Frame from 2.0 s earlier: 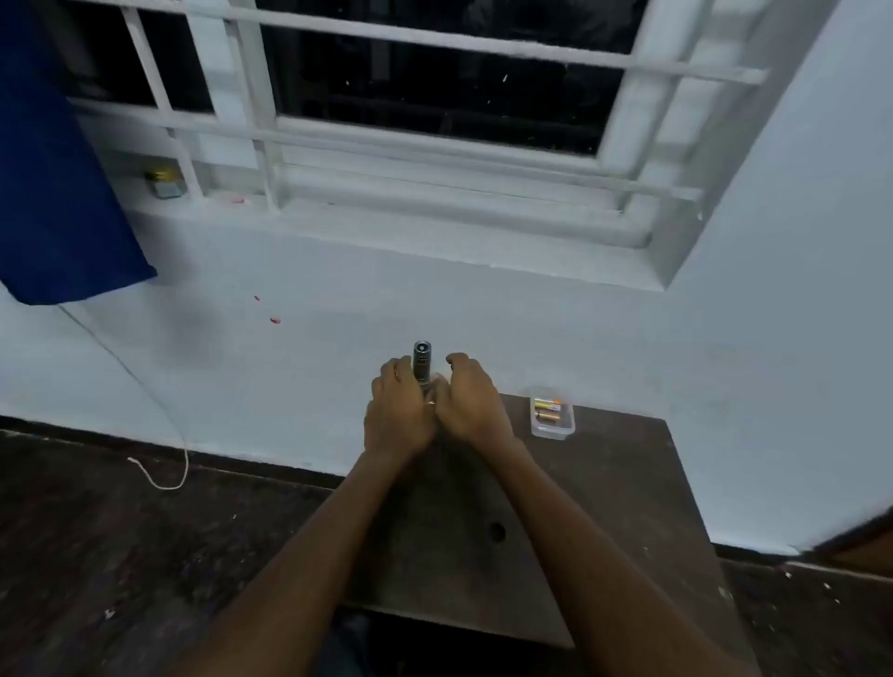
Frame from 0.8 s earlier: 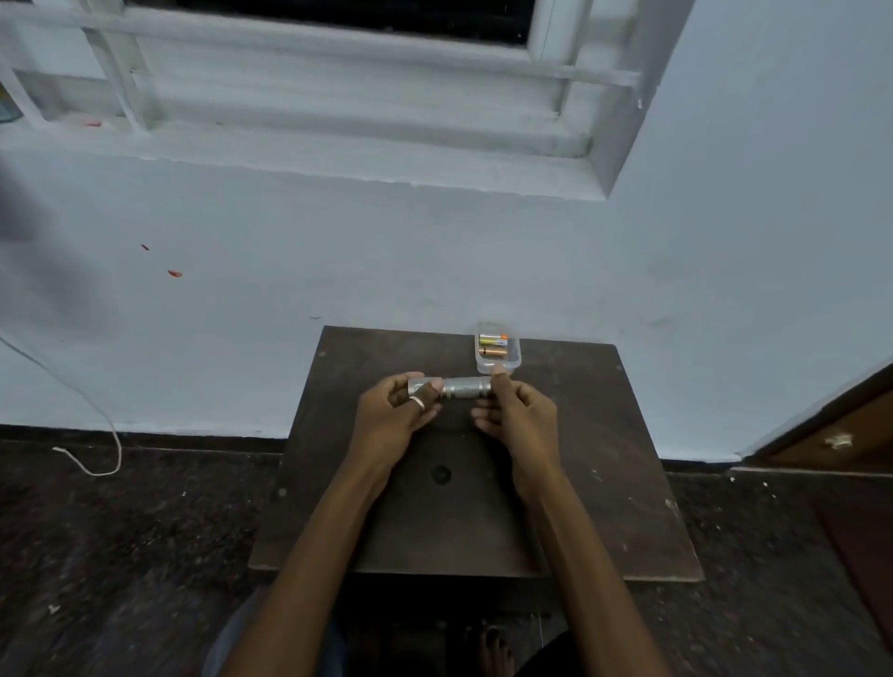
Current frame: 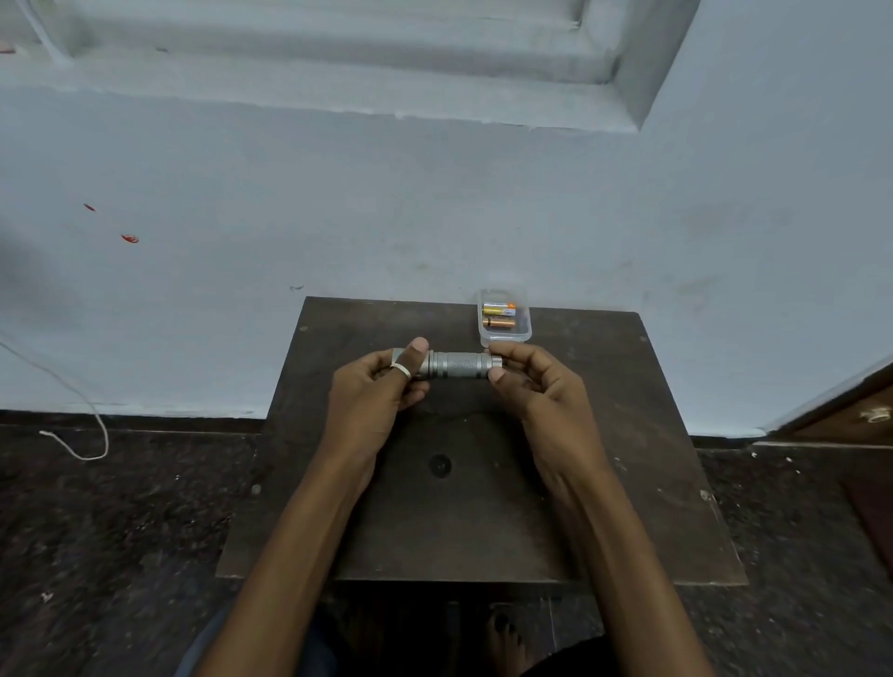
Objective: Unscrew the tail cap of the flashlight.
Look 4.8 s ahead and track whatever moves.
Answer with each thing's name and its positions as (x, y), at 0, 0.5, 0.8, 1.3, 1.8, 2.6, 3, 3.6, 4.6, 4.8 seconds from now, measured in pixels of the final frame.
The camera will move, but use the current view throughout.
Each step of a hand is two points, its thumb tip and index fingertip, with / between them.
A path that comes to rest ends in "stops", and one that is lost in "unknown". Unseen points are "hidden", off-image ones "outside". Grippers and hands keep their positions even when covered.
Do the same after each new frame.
right hand: (491, 372)/(490, 346) (498, 359)/(491, 351) (508, 345)/(494, 359) (503, 355)/(495, 349) (496, 368)/(495, 348) (504, 347)/(494, 370) (507, 343)/(492, 367) (505, 348)/(493, 374) (503, 346)/(491, 370) (498, 362)/(492, 351)

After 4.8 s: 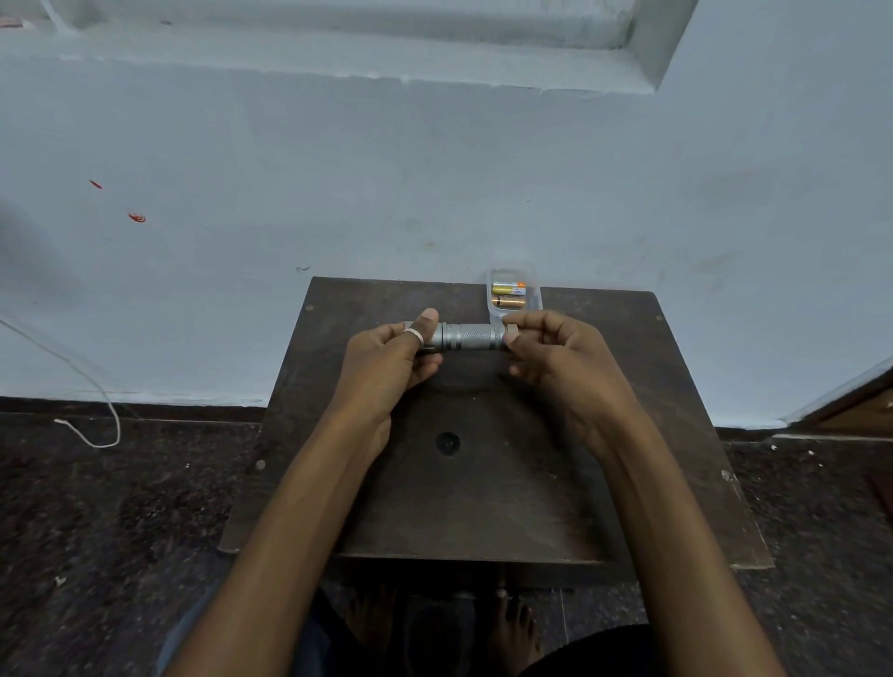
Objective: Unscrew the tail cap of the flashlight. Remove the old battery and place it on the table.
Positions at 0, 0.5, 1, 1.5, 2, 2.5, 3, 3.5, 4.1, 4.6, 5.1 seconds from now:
silver flashlight body: (455, 335) (457, 338) (458, 335) (449, 334) (443, 332) (454, 306) (462, 290) (461, 330) (388, 329) stops
silver tail cap: (511, 335) (511, 339) (513, 337) (520, 337) (510, 373) stops
black battery holder: hidden hidden hidden hidden hidden hidden (520, 321) (513, 300) (532, 298) (520, 314) (504, 330)
gold battery: hidden hidden hidden hidden hidden hidden hidden hidden (533, 301) (523, 316) (505, 333)
left hand: (431, 310)/(436, 327) (434, 310)/(440, 327) (432, 309)/(437, 324) (424, 309)/(429, 322) (418, 308)/(422, 324) (430, 284)/(422, 277) (445, 282)/(430, 247) (464, 356)/(461, 322) (415, 357)/(387, 336) (463, 379)/(426, 413) (476, 327)/(505, 348)
right hand: (508, 336)/(502, 326) (512, 324)/(503, 344) (513, 328)/(507, 324) (519, 349)/(521, 322) (510, 384)/(507, 362) (511, 311)/(495, 321) (523, 310)/(505, 301) (525, 294)/(518, 283) (554, 282)/(547, 276) (539, 296)/(531, 291) (522, 306)/(519, 307)

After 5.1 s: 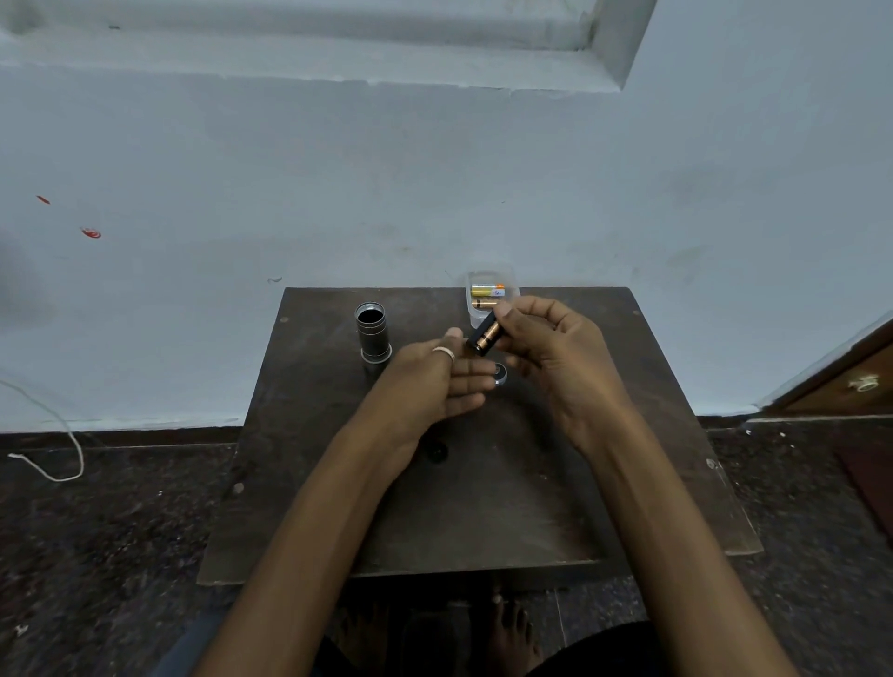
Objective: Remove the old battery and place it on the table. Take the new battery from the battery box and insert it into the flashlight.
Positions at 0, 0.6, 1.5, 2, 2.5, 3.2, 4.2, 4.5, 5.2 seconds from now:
black battery holder: (487, 332) (467, 324) (469, 336) (462, 338) (455, 330) (464, 328) stops
gold battery: (488, 335) (468, 327) (475, 334) (464, 340) (525, 361) (507, 366) stops
red battery: hidden hidden hidden hidden hidden hidden (472, 333) (473, 331) (540, 335)
left hand: (458, 330)/(489, 350) (455, 323)/(480, 334) (459, 329)/(484, 347) (456, 325)/(477, 339) (443, 326)/(469, 343) (447, 320)/(481, 338) (458, 323)/(484, 334) (456, 324)/(481, 338) (451, 323)/(475, 334)
right hand: (504, 306)/(501, 308) (464, 343)/(478, 304) (470, 354)/(488, 314) (465, 347)/(465, 321) (531, 331)/(531, 346) (484, 331)/(493, 304) (460, 360)/(481, 311) (460, 361)/(487, 317) (539, 334)/(558, 313)

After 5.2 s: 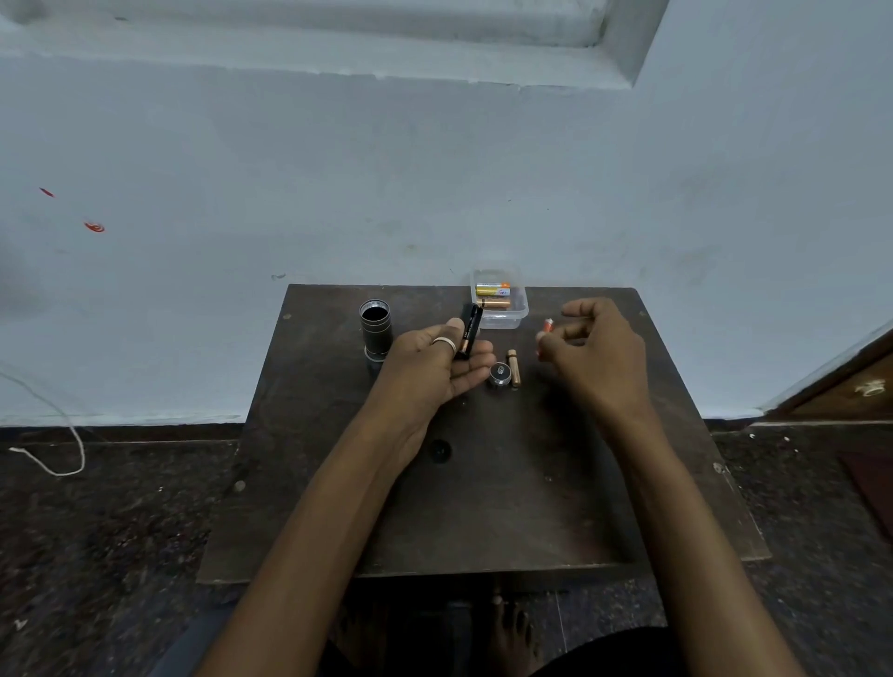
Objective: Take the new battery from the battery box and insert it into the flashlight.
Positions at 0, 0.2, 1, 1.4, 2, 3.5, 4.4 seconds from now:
red battery: (546, 335) (541, 350) (519, 358) stops
black and copper battery: (467, 339) (468, 339) (473, 332) (475, 328) (475, 339) hidden (530, 363)
right hand: (545, 334)/(564, 314) (544, 349)/(554, 336) (466, 363)/(483, 302) (475, 343)/(489, 297) (477, 358)/(485, 299) (545, 335)/(553, 344) (513, 298)/(504, 291)

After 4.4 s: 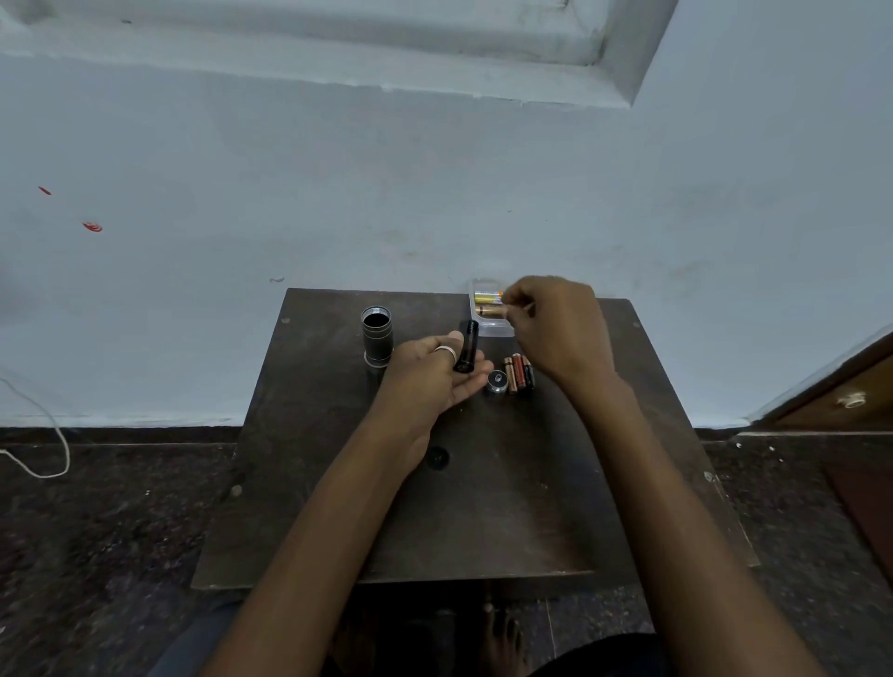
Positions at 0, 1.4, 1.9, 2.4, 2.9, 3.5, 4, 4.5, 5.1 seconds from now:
copper battery: (493, 310) (494, 271) (485, 322) (467, 333) (470, 329) (471, 325) hidden hidden hidden
yellow battery: (488, 299) (488, 299) (488, 299) (488, 299) (488, 299) (488, 299) (488, 299) (483, 298) (492, 269)
left hand: (455, 336)/(474, 344) (454, 332)/(473, 338) (455, 335)/(480, 337) (457, 334)/(482, 336) (473, 333)/(485, 338) (473, 330)/(489, 331) (466, 339)/(486, 342) (459, 346)/(475, 347) (459, 345)/(476, 345)
right hand: (511, 307)/(503, 300) (503, 283)/(490, 265) (482, 329)/(487, 315) (471, 348)/(473, 340) (464, 358)/(483, 298) (471, 366)/(486, 295) (477, 357)/(491, 298) (496, 291)/(485, 286) (501, 269)/(498, 253)

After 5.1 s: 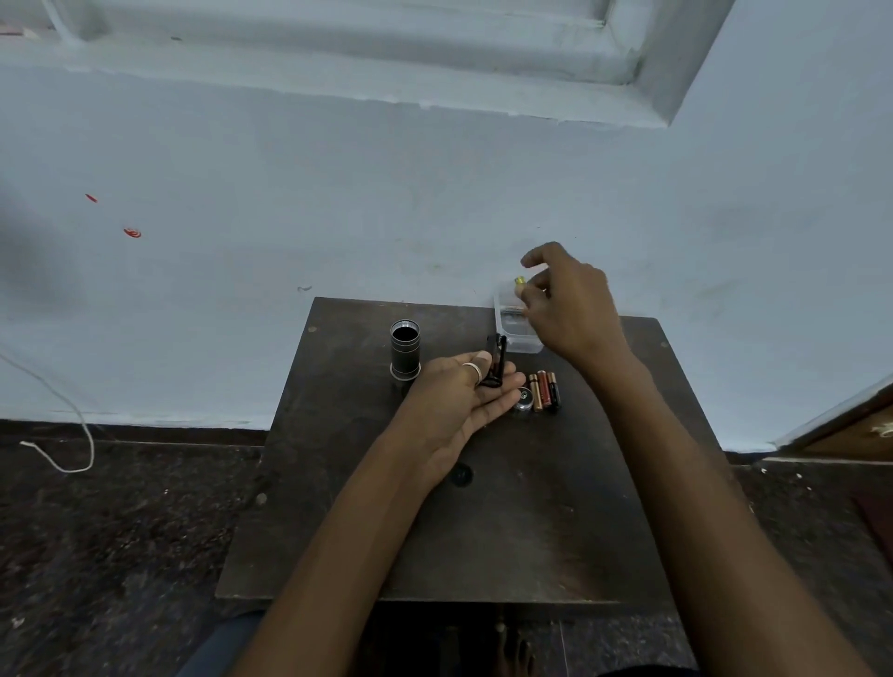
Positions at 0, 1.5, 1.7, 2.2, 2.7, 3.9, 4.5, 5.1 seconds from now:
yellow battery: (520, 285) (501, 352) (501, 350) (498, 351) hidden hidden hidden (491, 355)
white and orange battery: (518, 310) (518, 310) (518, 310) (518, 310) (518, 310) (542, 299) (527, 348) (523, 358)
left hand: (486, 361)/(502, 361) (503, 360)/(511, 364) (501, 357)/(516, 364) (497, 358)/(516, 357) (489, 361)/(517, 365) (489, 365)/(511, 356) (496, 366)/(525, 352) (488, 364)/(513, 351)
right hand: (529, 285)/(526, 268) (493, 384)/(516, 318) (492, 388)/(516, 315) (497, 388)/(522, 309) (512, 366)/(519, 325) (544, 299)/(536, 295) (520, 351)/(522, 332) (516, 358)/(533, 341)

